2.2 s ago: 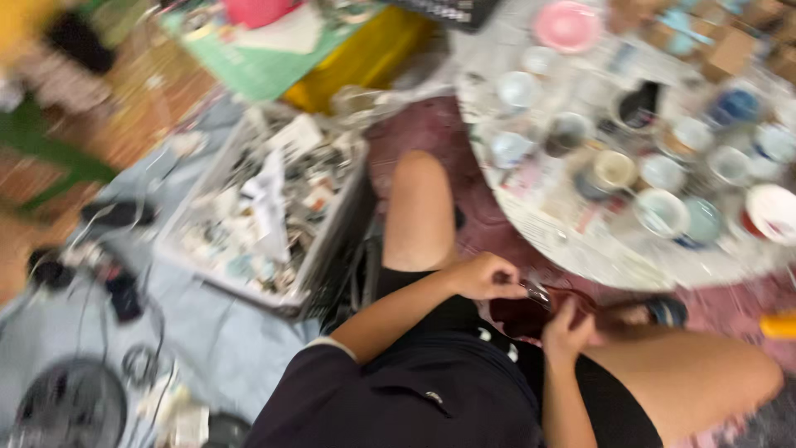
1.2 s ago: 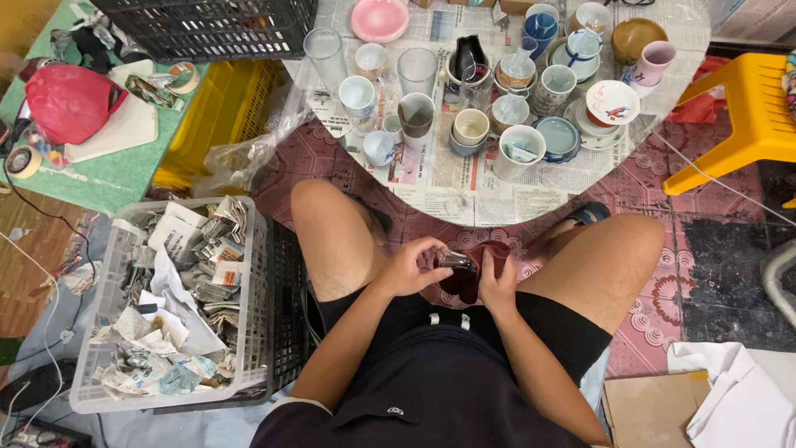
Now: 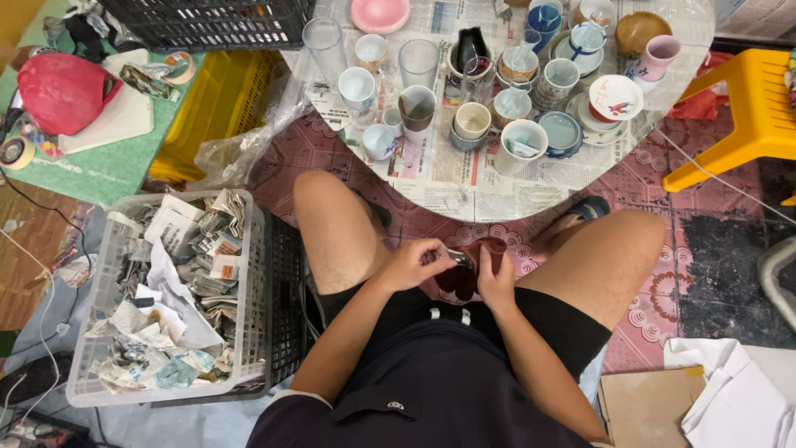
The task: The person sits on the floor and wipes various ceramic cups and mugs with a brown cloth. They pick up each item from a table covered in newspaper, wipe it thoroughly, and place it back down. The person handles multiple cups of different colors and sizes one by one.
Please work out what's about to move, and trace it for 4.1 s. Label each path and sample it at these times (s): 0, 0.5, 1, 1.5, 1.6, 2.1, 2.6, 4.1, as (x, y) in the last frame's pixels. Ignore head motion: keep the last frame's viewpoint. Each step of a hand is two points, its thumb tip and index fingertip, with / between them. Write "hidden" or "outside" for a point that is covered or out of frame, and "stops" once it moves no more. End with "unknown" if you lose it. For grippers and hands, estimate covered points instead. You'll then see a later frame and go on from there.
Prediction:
reddish-brown cloth: (473, 270) (461, 275) (455, 271) (453, 264) (453, 266) (462, 274) (470, 264) (468, 279)
small clear glass: (453, 258) (439, 252) (438, 260) (434, 253) (432, 253) (433, 257) (445, 260) (451, 267)
left hand: (452, 266)/(447, 261) (446, 263)/(450, 238) (460, 273)/(453, 247) (443, 253)/(438, 248) (443, 255)/(438, 249) (448, 268)/(442, 252) (441, 247)/(443, 259) (445, 279)/(449, 255)
right hand: (482, 247)/(475, 245) (467, 260)/(459, 257) (447, 275)/(449, 260) (443, 269)/(453, 246) (441, 271)/(451, 249) (458, 260)/(456, 254) (474, 257)/(470, 251) (475, 260)/(467, 255)

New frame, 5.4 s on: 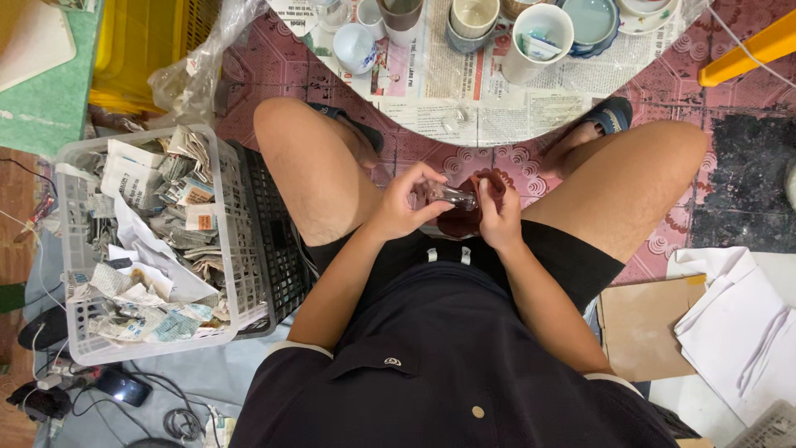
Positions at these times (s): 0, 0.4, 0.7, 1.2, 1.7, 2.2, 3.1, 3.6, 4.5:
reddish-brown cloth: (474, 207) (475, 211) (496, 196) (465, 169) (469, 164) (433, 93) (459, 102) (545, 110) (440, 153)
small clear glass: (449, 197) (465, 200) (461, 113) outside outside stops
brown and white ceramic cup: (400, 10) (400, 10) (400, 10) (400, 10) (400, 10) (400, 10) outside (428, 113) hidden
left hand: (448, 208)/(443, 183) (448, 209)/(446, 185) (441, 107)/(444, 70) outside (452, 5)/outside (396, 14)/outside outside (403, 109)/(449, 106) (452, 152)/(456, 123)
right hand: (483, 185)/(472, 183) (521, 168)/(469, 172) (568, 157)/(504, 161) (546, 144)/(481, 151) (557, 134)/(491, 151) (506, 68)/(416, 63) (534, 73)/(448, 75) (606, 176)/(543, 98) (471, 184)/(479, 140)

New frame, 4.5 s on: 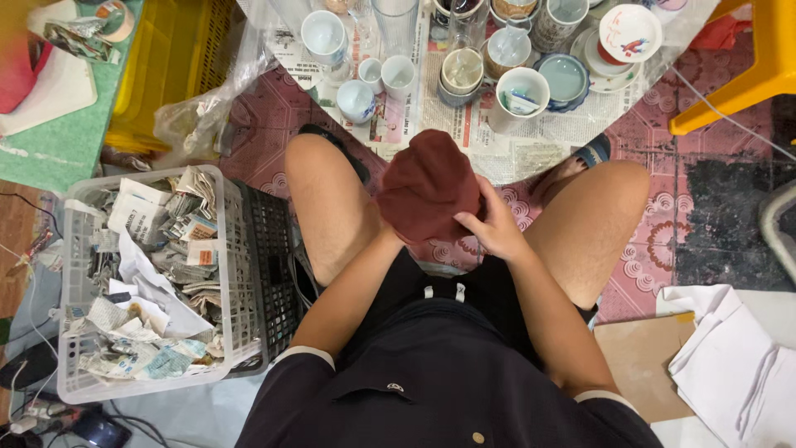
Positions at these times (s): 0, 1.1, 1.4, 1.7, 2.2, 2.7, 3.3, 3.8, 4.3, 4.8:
reddish-brown cloth: (429, 187) (478, 198) (469, 196) (463, 188) (459, 188) (462, 176) (463, 198) (454, 181) (468, 185) (462, 197)
brown and white ceramic cup: hidden (451, 197) (438, 193) (430, 182) hidden hidden hidden hidden hidden hidden
left hand: (441, 187)/(445, 162) (457, 223)/(449, 173) (459, 220)/(444, 173) (454, 205)/(445, 169) (455, 214)/(448, 166) (448, 191)/(443, 158) (456, 212)/(446, 162) (438, 178)/(440, 191) (451, 210)/(443, 161) (457, 225)/(449, 176)
right hand: (458, 215)/(465, 176) (515, 168)/(484, 173) (515, 169)/(484, 174) (502, 178)/(494, 169) (506, 173)/(490, 165) (492, 178)/(497, 161) (500, 170)/(475, 173) (500, 175)/(493, 161) (517, 169)/(498, 169) (516, 174)/(497, 177)

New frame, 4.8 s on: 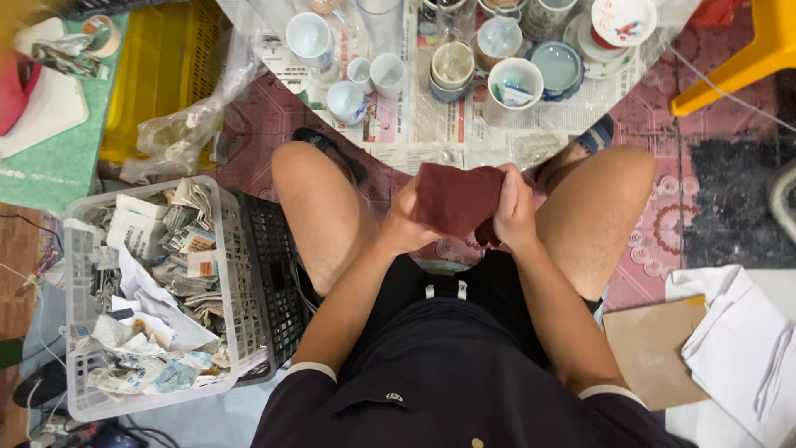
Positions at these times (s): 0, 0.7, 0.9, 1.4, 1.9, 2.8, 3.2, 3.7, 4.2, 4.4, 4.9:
reddish-brown cloth: (458, 199) (441, 228) (442, 227) (444, 214) (450, 231) (459, 216) (450, 246) (451, 196) (456, 210) (465, 210) (479, 188)
brown and white ceramic cup: hidden hidden hidden (425, 195) (430, 199) (430, 198) (434, 202) (428, 190) (429, 191) (433, 191) (442, 177)
left hand: (454, 229)/(442, 179) (430, 229)/(443, 191) (432, 232)/(435, 181) (439, 202)/(421, 183) (445, 211)/(430, 186) (444, 207)/(430, 180) (438, 217)/(438, 176) (431, 184)/(424, 189) (433, 209)/(431, 171) (423, 199)/(429, 167) (420, 164)/(440, 172)
right hand: (510, 173)/(492, 177) (447, 240)/(446, 189) (443, 250)/(434, 199) (425, 224)/(439, 183) (430, 235)/(434, 196) (449, 224)/(458, 198) (431, 247)/(435, 188) (454, 204)/(461, 186) (442, 225)/(448, 194) (443, 214)/(446, 172) (453, 196)/(460, 162)

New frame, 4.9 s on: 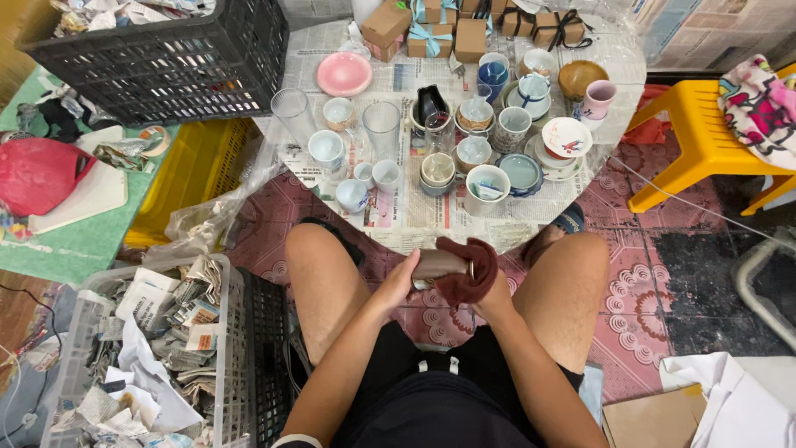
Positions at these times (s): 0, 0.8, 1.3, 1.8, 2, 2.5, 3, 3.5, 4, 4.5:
reddish-brown cloth: (471, 270) (491, 264) (490, 265) (481, 269) (486, 267) (484, 265) (487, 265) (464, 274) (483, 271) (485, 265)
left hand: (419, 253)/(437, 262) (428, 264)/(434, 251) (443, 290)/(435, 243) (433, 268)/(433, 258) (443, 289)/(434, 244) (432, 268)/(433, 263) (435, 279)/(427, 248) (430, 272)/(428, 249) (427, 262)/(435, 258) (437, 282)/(431, 244)
right hand: (450, 278)/(454, 249) (470, 264)/(472, 252) (473, 270)/(476, 254) (461, 268)/(460, 254) (469, 266)/(469, 254) (472, 269)/(469, 257) (478, 259)/(472, 251) (445, 269)/(444, 258) (454, 275)/(460, 256) (466, 264)/(464, 257)

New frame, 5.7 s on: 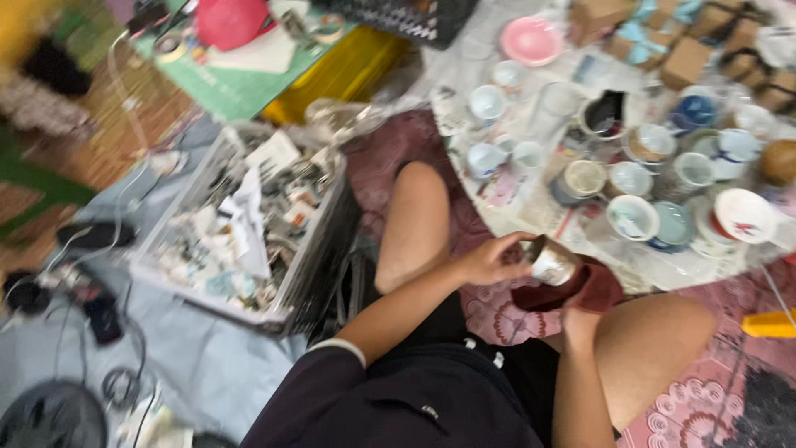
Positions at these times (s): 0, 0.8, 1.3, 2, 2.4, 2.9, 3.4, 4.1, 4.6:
reddish-brown cloth: (585, 287) (590, 283) (583, 282) (587, 286) (587, 289) (530, 309) (539, 287) (574, 286) (556, 294)
brown and white ceramic cup: (549, 261) (550, 257) (540, 254) (544, 261) (548, 259) (527, 276) (528, 258) (529, 258) (540, 268)
left hand: (533, 267)/(541, 236) (531, 267)/(540, 238) (529, 268)/(537, 232) (531, 256)/(530, 253) (531, 275)/(541, 233) (523, 291)/(542, 269) (530, 265)/(528, 245) (524, 258)/(528, 240) (532, 291)/(545, 238)
right hand: (576, 274)/(578, 266) (575, 266)/(576, 261) (572, 279)/(569, 267) (571, 278)/(571, 272) (577, 278)/(575, 272) (523, 303)/(521, 278) (506, 287)/(528, 258) (542, 271)/(554, 258) (564, 271)/(550, 269)

